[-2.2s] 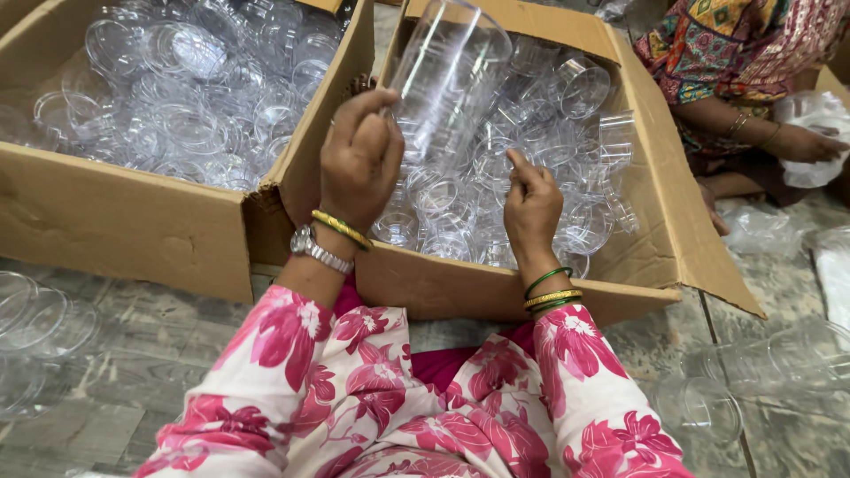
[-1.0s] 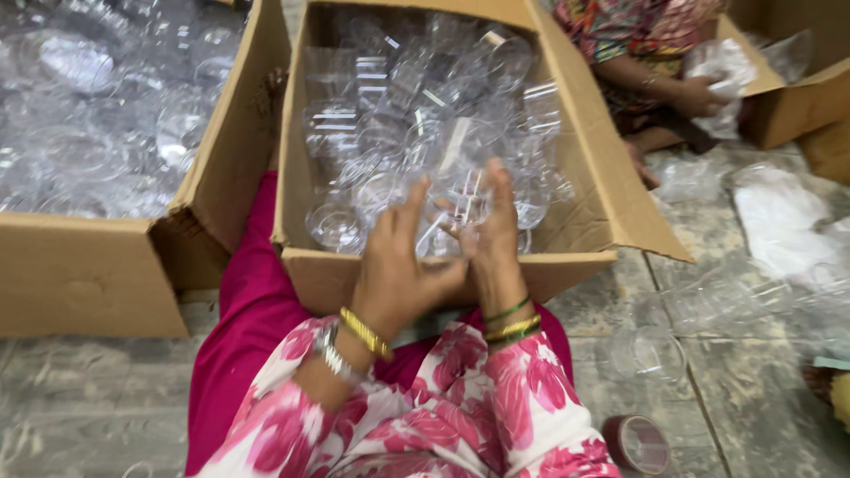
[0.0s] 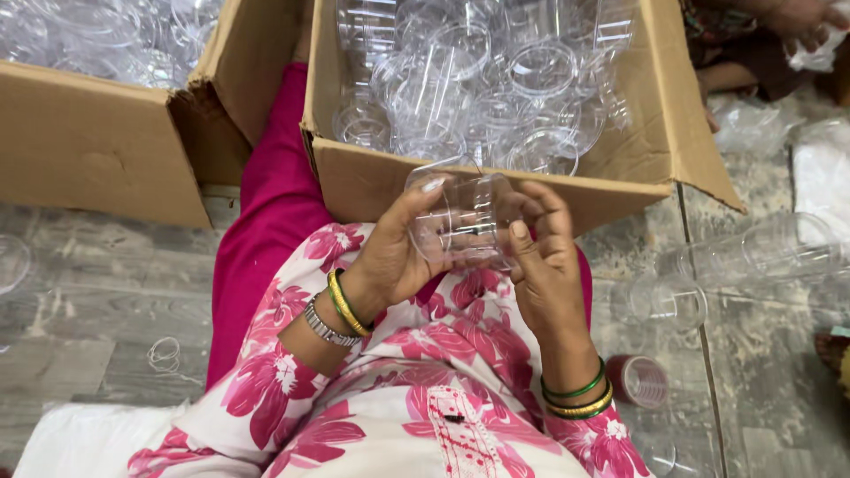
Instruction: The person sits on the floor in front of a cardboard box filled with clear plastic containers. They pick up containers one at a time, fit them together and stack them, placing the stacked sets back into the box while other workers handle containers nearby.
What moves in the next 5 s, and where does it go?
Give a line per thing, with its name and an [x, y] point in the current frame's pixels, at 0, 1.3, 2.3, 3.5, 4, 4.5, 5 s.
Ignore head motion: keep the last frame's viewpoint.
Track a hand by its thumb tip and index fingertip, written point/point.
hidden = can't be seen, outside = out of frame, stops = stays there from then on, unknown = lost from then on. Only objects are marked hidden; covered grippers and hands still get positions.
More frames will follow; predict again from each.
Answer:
clear plastic container: [454, 222] [524, 237] hidden hidden hidden hidden hidden
clear round plastic lid: [502, 223] [560, 249] hidden hidden hidden hidden hidden
clear plastic container: hidden hidden hidden [566, 46] [518, 43] [445, 62] [431, 170]
left hand: [433, 190]/[463, 173] [442, 237]/[451, 201] [333, 109]/[340, 96] [405, 70]/[411, 69] [460, 115]/[440, 31] [420, 91]/[426, 27] [410, 172]/[417, 118]
right hand: [517, 227]/[527, 188] [511, 290]/[583, 222] [422, 91]/[465, 14] [611, 28]/[584, 32] [564, 30]/[495, 40] [489, 132]/[494, 127] [535, 156]/[529, 136]

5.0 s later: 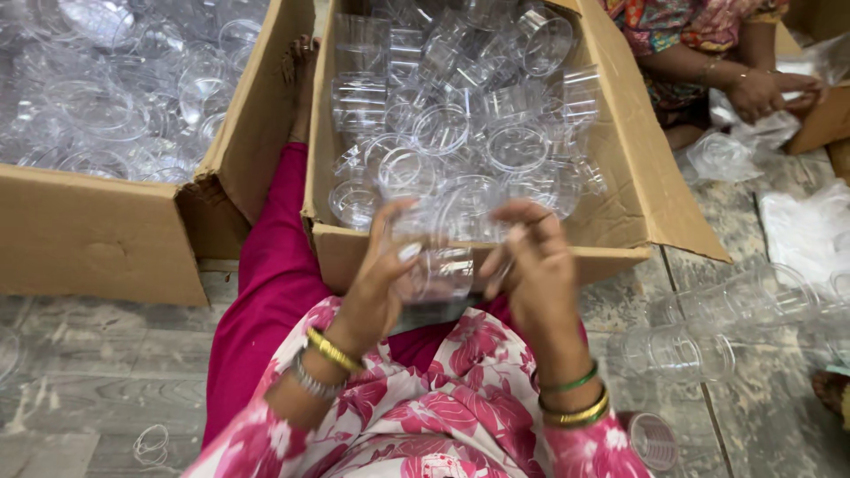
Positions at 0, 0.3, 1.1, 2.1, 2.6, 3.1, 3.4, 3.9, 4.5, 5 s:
clear plastic container: [428, 259] [450, 300] [458, 332] [738, 357] [780, 344] [780, 344] hidden hidden hidden hidden
clear round plastic lid: [475, 228] [484, 301] [491, 337] [759, 356] [803, 345] [803, 345] hidden hidden hidden hidden
clear round plastic lid: hidden hidden hidden hidden hidden hidden hidden hidden [515, 152] [482, 164]
left hand: [408, 254]/[411, 204] [444, 321]/[429, 257] [440, 342]/[437, 277] [406, 323]/[420, 303] [394, 329]/[404, 310] [385, 324]/[395, 307] [375, 290]/[383, 274] [342, 172]/[344, 160] [389, 74]/[377, 68] [367, 102]/[386, 66]
right hand: [516, 231]/[510, 214] [483, 306]/[470, 275] [463, 373]/[466, 281] [717, 342]/[772, 354] [601, 362]/[623, 339] [637, 349]/[668, 326] [692, 314]/[714, 306] [460, 211]/[467, 172] [483, 162]/[511, 157] [471, 163]/[494, 162]

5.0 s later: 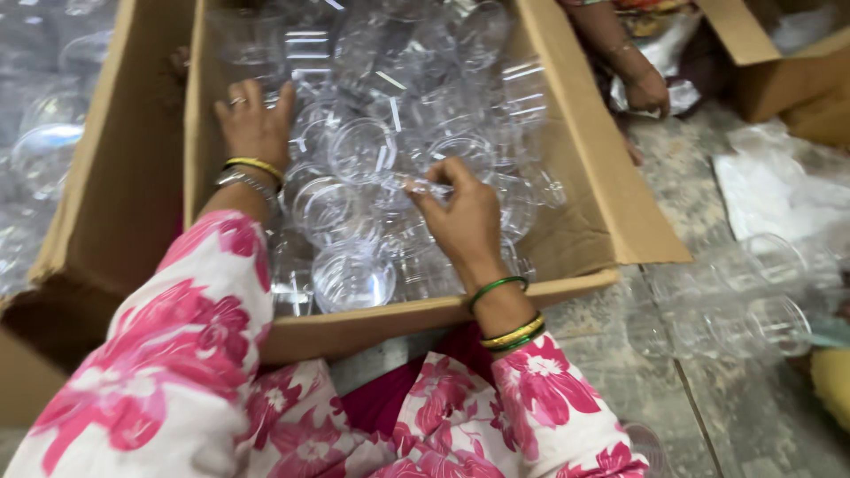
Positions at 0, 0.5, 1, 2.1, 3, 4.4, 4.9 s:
clear plastic container: [259, 73] [260, 76] [353, 258] [381, 326] [346, 369] [357, 441] [362, 458]
clear round plastic lid: [418, 186] [461, 157] [436, 167] [500, 226] [404, 377] [401, 428] [407, 443]
left hand: [277, 118]/[292, 72] [307, 131]/[250, 44] [329, 219]/[337, 209] [406, 365]/[354, 268] [289, 364]/[307, 309] [354, 422]/[362, 353] [366, 437]/[367, 361]
right hand: [406, 187]/[433, 180] [447, 148]/[448, 150] [454, 163]/[464, 117] [592, 184]/[529, 194] [418, 385]/[421, 338] outside/[397, 371] outside/[404, 376]

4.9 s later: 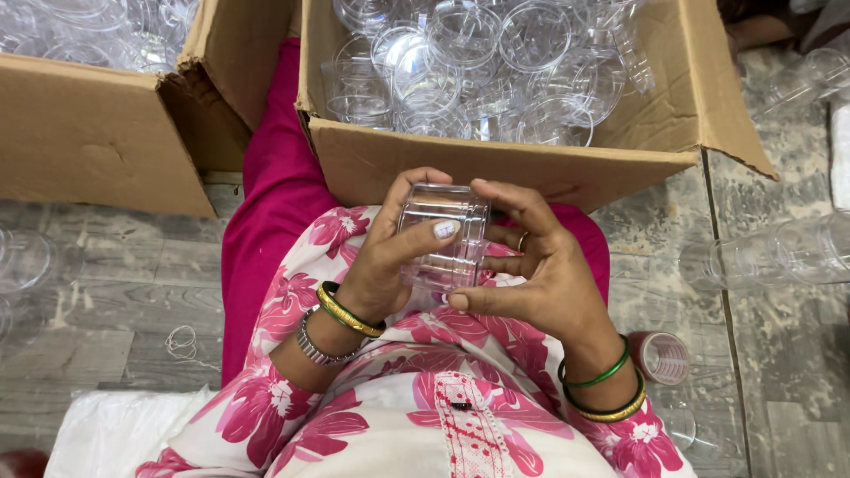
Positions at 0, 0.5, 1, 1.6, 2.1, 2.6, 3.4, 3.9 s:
clear plastic container: [436, 242] [452, 248] [657, 265] hidden hidden hidden hidden hidden
clear round plastic lid: [473, 246] [485, 250] [677, 263] hidden hidden hidden hidden hidden
clear plastic container: hidden hidden hidden hidden [614, 19] outside [477, 176] [462, 225]
clear round plastic lid: hidden hidden hidden hidden hidden hidden [509, 191] [500, 226]
left hand: [441, 227]/[445, 180] [460, 233]/[461, 183] [460, 186]/[455, 153] [453, 181]/[427, 165] [459, 202]/[429, 189] [458, 106]/[450, 75] [402, 142]/[446, 119] [467, 232]/[462, 164]
right hand: [460, 302]/[479, 190] [470, 306]/[492, 196] [615, 273]/[678, 257] [719, 137]/[725, 126] [620, 62]/[645, 26] [614, 4]/outside [580, 180]/[588, 144] [507, 254]/[519, 189]

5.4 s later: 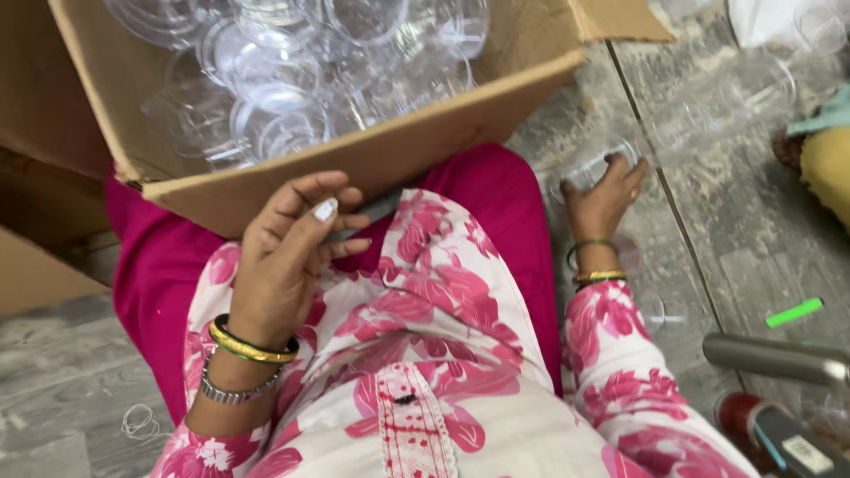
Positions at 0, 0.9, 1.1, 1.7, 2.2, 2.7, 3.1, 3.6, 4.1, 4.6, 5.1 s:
clear plastic container: hidden [420, 1] outside [233, 49] [286, 150] [325, 203] [345, 210] [347, 221] [683, 127] hidden hidden
clear round plastic lid: hidden hidden hidden [345, 34] [330, 131] [370, 190] [389, 200] [390, 212] [703, 116] hidden hidden
left hand: [323, 210]/[337, 181] [225, 30]/[226, 5] [245, 40]/[249, 24] [186, 33]/[202, 21] [261, 148]/[259, 89] [306, 207]/[307, 134] [324, 217]/[323, 141] [333, 220]/[335, 147] [226, 163]/[230, 118] [151, 44]/[124, 14] [236, 60]/[221, 38]
right hand: [568, 186]/[611, 158] outside [356, 24]/outside [350, 71]/[338, 35] [352, 201]/[360, 156] [373, 269]/[350, 111] [392, 272]/[369, 130] [391, 294]/[368, 140] [639, 135]/[720, 109] [605, 40]/[625, 28] [400, 49]/[409, 13]

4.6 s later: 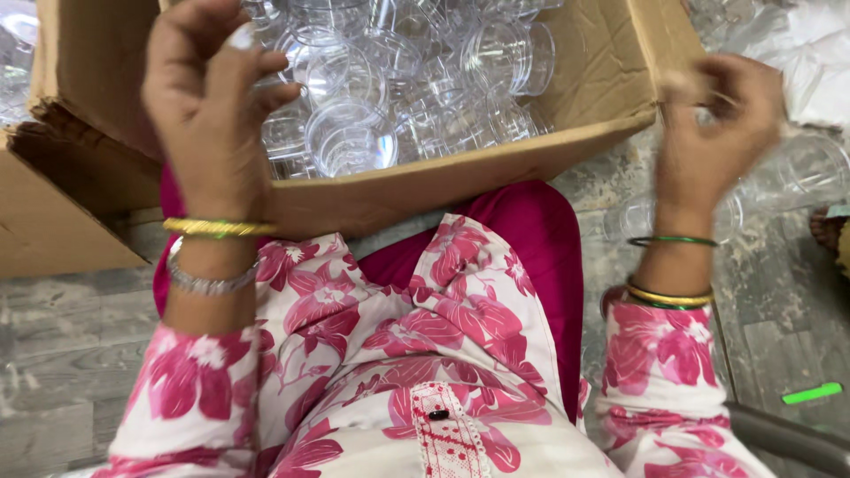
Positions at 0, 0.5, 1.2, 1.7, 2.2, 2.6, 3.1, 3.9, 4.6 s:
clear plastic container: hidden hidden [381, 10] [364, 10] [408, 182] [413, 213] [429, 225] [709, 165] hidden
clear round plastic lid: hidden hidden hidden [421, 91] [474, 182] [460, 209] [473, 226] [744, 168] hidden
left hand: [248, 51]/[228, 19] [314, 70]/[301, 47] [350, 73]/[340, 58] [323, 48]/[321, 22] [370, 178]/[388, 122] [387, 217]/[398, 151] [406, 228]/[415, 165] [316, 172]/[323, 131] [272, 43]/[250, 19]
right hand: [670, 103]/[693, 95] [471, 82]/[486, 51] [398, 91]/outside [411, 169]/[429, 4] [454, 250]/[508, 82] [444, 288]/[474, 123] [463, 299]/[469, 155] [660, 189]/[764, 160] [526, 56]/[530, 5]

